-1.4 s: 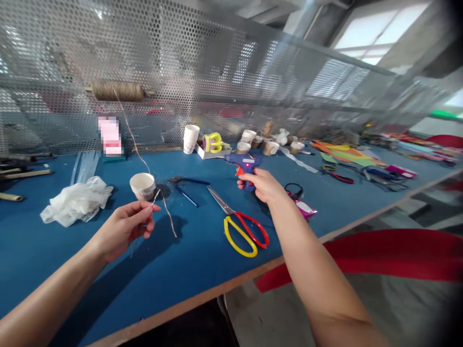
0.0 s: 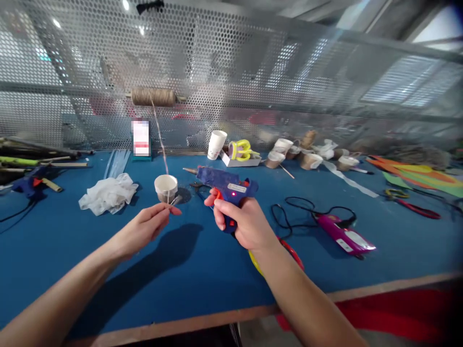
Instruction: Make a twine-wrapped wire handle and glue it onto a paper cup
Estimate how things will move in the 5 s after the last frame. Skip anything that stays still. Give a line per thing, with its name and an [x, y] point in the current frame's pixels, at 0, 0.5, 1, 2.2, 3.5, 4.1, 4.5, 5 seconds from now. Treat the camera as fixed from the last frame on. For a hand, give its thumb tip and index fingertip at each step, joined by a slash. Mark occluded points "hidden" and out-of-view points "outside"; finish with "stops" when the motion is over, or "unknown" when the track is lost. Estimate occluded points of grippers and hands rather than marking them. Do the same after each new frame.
blue hot glue gun: [228, 187] [224, 202] [215, 212] [219, 216] stops
thin metal wire: [169, 205] [165, 211] [160, 214] [165, 212] stops
strand of jute twine: [163, 152] [158, 158] stops
left hand: [173, 208]/[179, 214] [169, 211]/[162, 221] [162, 205]/[159, 218] [164, 208]/[169, 210] [167, 212]/[170, 215] stops
right hand: [214, 199]/[211, 194] [211, 214]/[207, 215] [206, 222]/[202, 222] [208, 222]/[215, 230] stops

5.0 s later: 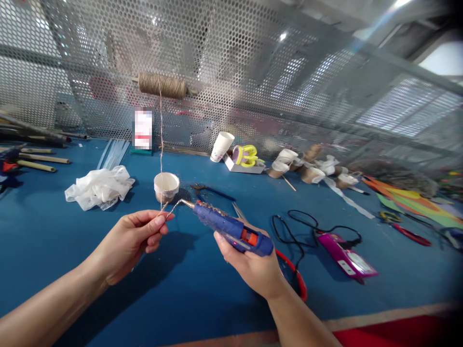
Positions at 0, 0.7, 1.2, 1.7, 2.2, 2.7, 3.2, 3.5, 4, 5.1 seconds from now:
blue hot glue gun: [231, 228] [227, 231] [229, 229] [221, 232] [224, 231] [224, 230] [225, 230] [230, 224] [217, 234] [215, 236]
left hand: [171, 216]/[173, 221] [170, 218]/[165, 231] [170, 216]/[175, 222] [173, 219]/[175, 226] [173, 218]/[176, 225] [173, 218]/[176, 226] [173, 219]/[174, 227] [173, 218]/[176, 229] [172, 218]/[178, 224] [173, 219]/[169, 234]
right hand: [217, 235]/[221, 242] [215, 238]/[218, 240] [214, 236]/[212, 241] [211, 238]/[216, 248] [211, 241]/[215, 248] [211, 241]/[214, 246] [211, 241]/[213, 246] [217, 233]/[210, 236] [208, 239]/[205, 247] [206, 245]/[201, 241]

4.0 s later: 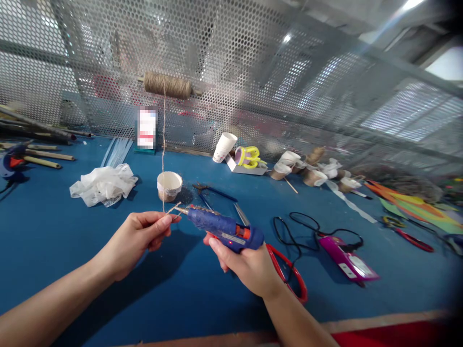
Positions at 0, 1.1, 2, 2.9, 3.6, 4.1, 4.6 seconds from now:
blue hot glue gun: [224, 228] [223, 229] [233, 231] [206, 235] [196, 220] stops
thin metal wire: [172, 219] [173, 218] [163, 214] [143, 190] [161, 220] [182, 222] [193, 230]
strand of jute twine: [163, 154] [165, 154] [164, 149] [163, 147] [164, 152] [175, 150] [179, 148]
left hand: [176, 216]/[181, 222] [176, 216]/[173, 231] [169, 209]/[175, 214] [152, 194]/[157, 195] [166, 223]/[158, 228] [188, 223]/[179, 229] [197, 231]/[187, 230]
right hand: [211, 237]/[207, 245] [209, 243]/[204, 239] [214, 237]/[206, 231] [214, 245]/[203, 230] [213, 229]/[210, 218] [186, 223]/[182, 221] [192, 217]/[184, 210]

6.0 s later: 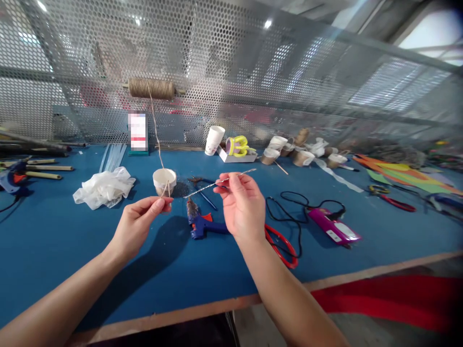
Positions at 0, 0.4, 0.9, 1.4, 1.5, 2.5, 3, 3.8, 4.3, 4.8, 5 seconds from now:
thin metal wire: [219, 183] [185, 222] [183, 226] [182, 234] [182, 235] [177, 233] [176, 234] [172, 234] [158, 240] stops
strand of jute twine: [159, 149] [153, 151] [150, 155] [151, 155] [150, 155] [153, 156] [153, 156] [151, 157] stops
left hand: [163, 200]/[170, 200] [169, 206]/[172, 204] [170, 206]/[171, 211] [174, 211]/[174, 213] [175, 211]/[174, 213] [174, 212]/[173, 216] [174, 211]/[173, 214] [176, 213]/[171, 219] [174, 211]/[171, 218] [178, 215]/[173, 223] [178, 215]/[174, 223]
right hand: [229, 177]/[228, 179] [181, 213]/[179, 214] [177, 218]/[176, 218] [175, 219]/[175, 219] [175, 220]/[174, 220] [172, 222]/[172, 221] [171, 223]/[172, 220] [182, 218]/[173, 210] [185, 215]/[173, 206] [185, 212]/[179, 212] [183, 212]/[181, 214]

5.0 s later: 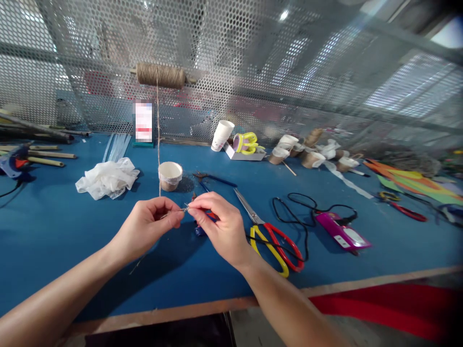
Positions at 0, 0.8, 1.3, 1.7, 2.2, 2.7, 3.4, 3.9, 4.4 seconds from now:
thin metal wire: [160, 237] [177, 215] [179, 214] [183, 212] stops
left hand: [185, 212]/[181, 220] [179, 214]/[179, 218] [180, 215]/[185, 210] [181, 214]/[186, 214] [180, 214]/[185, 215] [186, 217]/[184, 220] [186, 216]/[182, 221] stops

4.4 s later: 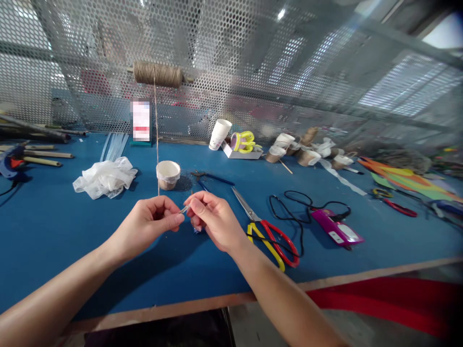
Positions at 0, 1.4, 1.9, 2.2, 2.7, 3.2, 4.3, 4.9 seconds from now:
blue hot glue gun: [197, 227] [197, 227] [197, 227] [197, 227] [197, 227] [197, 227] [198, 214] [207, 198]
thin metal wire: [182, 211] [181, 209] [181, 209] [182, 210] [182, 208] [183, 210] [169, 193] [169, 193]
left hand: [186, 214]/[178, 220] [176, 212]/[175, 218] [179, 212]/[176, 218] [184, 213]/[177, 221] [183, 213]/[176, 220] [182, 215]/[176, 221] [173, 196]/[168, 200] [170, 195]/[168, 199]
right hand: [190, 200]/[187, 206] [186, 202]/[188, 211] [186, 201]/[191, 210] [188, 200]/[187, 206] [189, 199]/[185, 201] [192, 195]/[189, 207] [190, 213]/[203, 212] [213, 211]/[204, 195]

